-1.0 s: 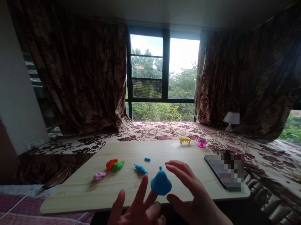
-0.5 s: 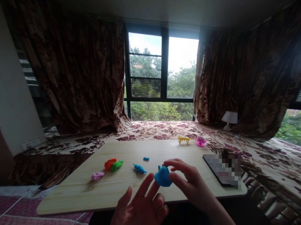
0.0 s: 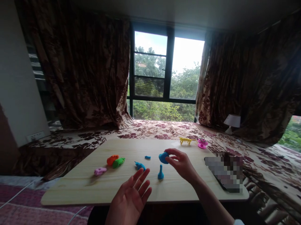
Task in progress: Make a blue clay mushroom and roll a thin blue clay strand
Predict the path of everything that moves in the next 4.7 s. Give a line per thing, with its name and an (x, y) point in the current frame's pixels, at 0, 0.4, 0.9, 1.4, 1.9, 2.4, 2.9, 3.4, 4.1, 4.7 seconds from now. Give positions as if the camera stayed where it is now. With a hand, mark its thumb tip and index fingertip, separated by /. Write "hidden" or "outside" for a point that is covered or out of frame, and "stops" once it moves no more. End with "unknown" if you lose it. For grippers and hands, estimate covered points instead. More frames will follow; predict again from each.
blue clay mushroom cap: (164, 157) (159, 165) (159, 167) (159, 166) (160, 167) (160, 168) (159, 169) (164, 163) (165, 163) (164, 165)
left hand: (137, 179)/(142, 169) (136, 181)/(139, 174) (137, 182)/(139, 175) (154, 180)/(154, 174) (161, 173)/(162, 178) (159, 176)/(161, 177) (159, 176)/(160, 178) (163, 172)/(164, 175) (161, 171)/(162, 172) (160, 171)/(161, 169)
right hand: (166, 158)/(165, 152) (161, 164)/(159, 159) (161, 166)/(158, 160) (161, 166)/(158, 161) (163, 167)/(160, 161) (162, 168)/(159, 162) (162, 163)/(159, 161) (166, 158)/(162, 158) (169, 156)/(164, 156) (167, 157)/(161, 160)

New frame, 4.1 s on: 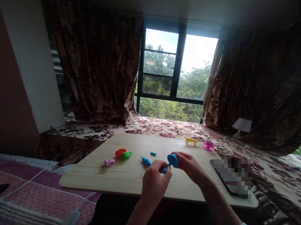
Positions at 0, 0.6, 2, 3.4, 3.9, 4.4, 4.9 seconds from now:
blue clay mushroom cap: (173, 160) (172, 162) (165, 171) (169, 171) (166, 171) (165, 165) (168, 164)
blue clay mushroom stem: (167, 167) (166, 168) (164, 178) (170, 178) (166, 179) (169, 172) (174, 173)
left hand: (168, 167)/(169, 168) (168, 167)/(169, 165) (159, 173)/(161, 169) (167, 165)/(166, 160) (162, 177)/(163, 170) (169, 172)/(170, 170) (173, 174)/(175, 171)
right hand: (177, 154)/(172, 153) (175, 155)/(169, 157) (167, 168)/(164, 159) (180, 169)/(175, 167) (177, 176)/(172, 169) (179, 177)/(175, 170) (179, 182)/(178, 171)

